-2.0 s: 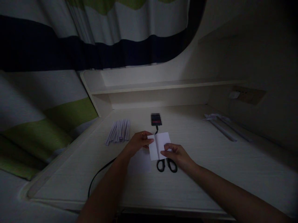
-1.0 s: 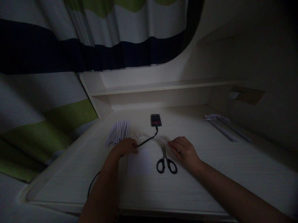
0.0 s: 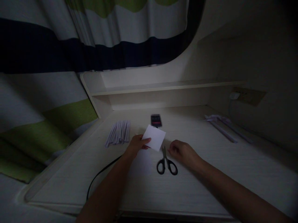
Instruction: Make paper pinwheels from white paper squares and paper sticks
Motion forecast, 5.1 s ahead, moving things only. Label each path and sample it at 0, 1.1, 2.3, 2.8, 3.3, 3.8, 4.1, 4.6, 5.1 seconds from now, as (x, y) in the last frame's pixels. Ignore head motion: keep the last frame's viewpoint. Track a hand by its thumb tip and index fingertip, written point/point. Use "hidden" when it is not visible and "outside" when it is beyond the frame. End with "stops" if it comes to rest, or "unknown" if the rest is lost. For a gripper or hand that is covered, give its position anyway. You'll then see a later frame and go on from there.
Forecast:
white paper square: (154, 138) hidden (147, 128) (165, 136) (156, 132) (149, 129) stops
black-handled scissors: (166, 160) (165, 148) (172, 137) (180, 135) (174, 139) (166, 149) stops
right hand: (171, 150)/(171, 151) (170, 149)/(171, 147) (172, 143)/(170, 138) (173, 141)/(177, 136) (171, 142)/(171, 138) (163, 155)/(164, 151) stops

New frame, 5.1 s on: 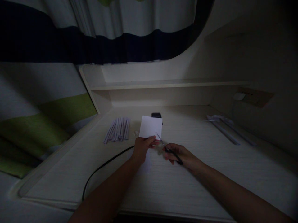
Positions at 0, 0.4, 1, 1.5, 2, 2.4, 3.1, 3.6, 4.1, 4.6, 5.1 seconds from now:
white paper square: (151, 128) (151, 127) (152, 127) (151, 127) (154, 128) (154, 128) (158, 131) (169, 142) (169, 135) (151, 127) (152, 127)
black-handled scissors: (167, 149) (168, 149) (168, 148) (168, 148) (168, 148) (168, 148) (182, 133) (185, 134) (188, 134) (174, 143) (170, 149)
left hand: (156, 136)/(157, 139) (156, 137)/(158, 139) (156, 137)/(158, 139) (156, 137)/(158, 139) (159, 138)/(160, 140) (159, 138)/(160, 140) (159, 141)/(160, 143) (162, 148)/(162, 150) (170, 149)/(171, 148) (157, 136)/(158, 139) (158, 136)/(159, 139)
right hand: (164, 155)/(165, 152) (164, 155)/(164, 151) (164, 154)/(166, 151) (164, 154)/(167, 152) (164, 154)/(167, 151) (164, 154)/(167, 151) (178, 136)/(176, 135) (178, 142)/(179, 135) (178, 139)/(182, 134) (169, 149)/(169, 143) (165, 157)/(164, 152)

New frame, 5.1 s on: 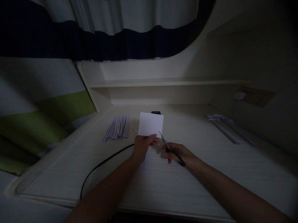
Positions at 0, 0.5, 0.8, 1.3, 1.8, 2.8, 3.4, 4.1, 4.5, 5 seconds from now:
white paper square: (151, 125) (152, 126) (152, 126) (153, 126) (156, 127) (155, 127) (165, 137) (169, 136) (156, 128) (151, 126)
black-handled scissors: (169, 148) (168, 148) (168, 148) (169, 148) (170, 148) (170, 147) (188, 129) (189, 131) (179, 137) (169, 149)
left hand: (157, 135)/(159, 138) (158, 136)/(160, 139) (158, 136)/(159, 139) (159, 136)/(160, 139) (161, 138)/(163, 142) (161, 137)/(162, 140) (163, 149)/(164, 148) (168, 147)/(169, 141) (160, 138)/(161, 140) (158, 135)/(158, 136)
right hand: (164, 155)/(163, 151) (163, 155)/(163, 151) (163, 155)/(164, 152) (163, 154)/(165, 151) (163, 154)/(164, 150) (164, 153)/(167, 153) (183, 131)/(178, 130) (180, 137)/(184, 131) (172, 143)/(173, 137) (164, 156)/(164, 152)

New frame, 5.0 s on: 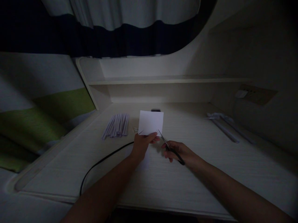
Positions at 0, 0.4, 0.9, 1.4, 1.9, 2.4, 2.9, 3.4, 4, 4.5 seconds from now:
white paper square: (151, 123) (151, 124) (151, 124) (152, 125) (153, 125) (153, 124) (158, 128) (165, 139) (159, 128) (150, 123)
black-handled scissors: (169, 147) (168, 147) (168, 147) (169, 146) (169, 146) (169, 146) (186, 129) (184, 131) (181, 133) (170, 148)
left hand: (157, 133)/(157, 134) (157, 133)/(157, 134) (158, 133)/(158, 134) (159, 134)/(159, 134) (160, 135)/(159, 134) (155, 131)/(154, 130) (156, 134)/(155, 137) (157, 135)/(162, 135) (163, 138)/(163, 141) (156, 131)/(157, 135)
right hand: (163, 154)/(163, 150) (163, 153)/(163, 150) (163, 153)/(163, 150) (162, 152)/(164, 149) (163, 151)/(166, 152) (163, 153)/(165, 151) (179, 132)/(176, 129) (176, 140)/(177, 134) (174, 138)/(173, 134) (164, 154)/(163, 151)

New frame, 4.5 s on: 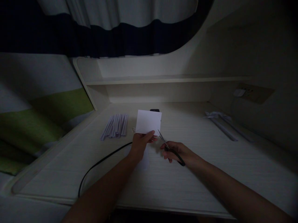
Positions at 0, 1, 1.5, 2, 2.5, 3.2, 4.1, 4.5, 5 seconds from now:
white paper square: (149, 123) (151, 124) (150, 123) (153, 125) (153, 125) (151, 129) (131, 122) (138, 124) (145, 127)
black-handled scissors: (169, 147) (167, 148) (168, 148) (168, 147) (168, 147) (171, 150) (163, 154) (163, 156) (156, 159)
left hand: (155, 131)/(156, 135) (156, 133)/(158, 137) (156, 133)/(158, 137) (159, 134)/(160, 139) (159, 135)/(160, 139) (149, 129)/(150, 128) (132, 125)/(130, 122) (138, 126)/(136, 124) (145, 128)/(145, 125)
right hand: (162, 154)/(162, 151) (162, 153)/(162, 153) (162, 153)/(164, 153) (162, 152)/(164, 151) (162, 152)/(165, 152) (164, 154)/(167, 153) (166, 156)/(165, 157) (166, 159)/(164, 159) (160, 163)/(158, 166)

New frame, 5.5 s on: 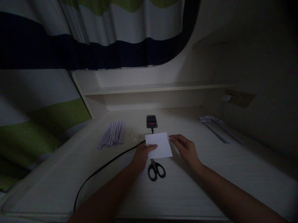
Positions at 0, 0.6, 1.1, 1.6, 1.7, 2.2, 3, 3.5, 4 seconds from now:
white paper square: (158, 145) (156, 142) (162, 149) (159, 150) (159, 150) (159, 150) (159, 149) (162, 151) (163, 151)
left hand: (157, 146)/(159, 143) (156, 143)/(158, 140) (161, 151)/(162, 147) (161, 149)/(163, 145) (161, 149)/(163, 146) (162, 150)/(163, 146) (161, 152)/(162, 147) (162, 154)/(161, 146) (163, 154)/(162, 147)
right hand: (172, 139)/(169, 139) (168, 143)/(167, 144) (170, 141)/(170, 140) (170, 151)/(166, 149) (169, 152)/(165, 151) (168, 153)/(164, 153) (168, 153)/(164, 153) (164, 150)/(167, 150) (164, 151)/(165, 152)

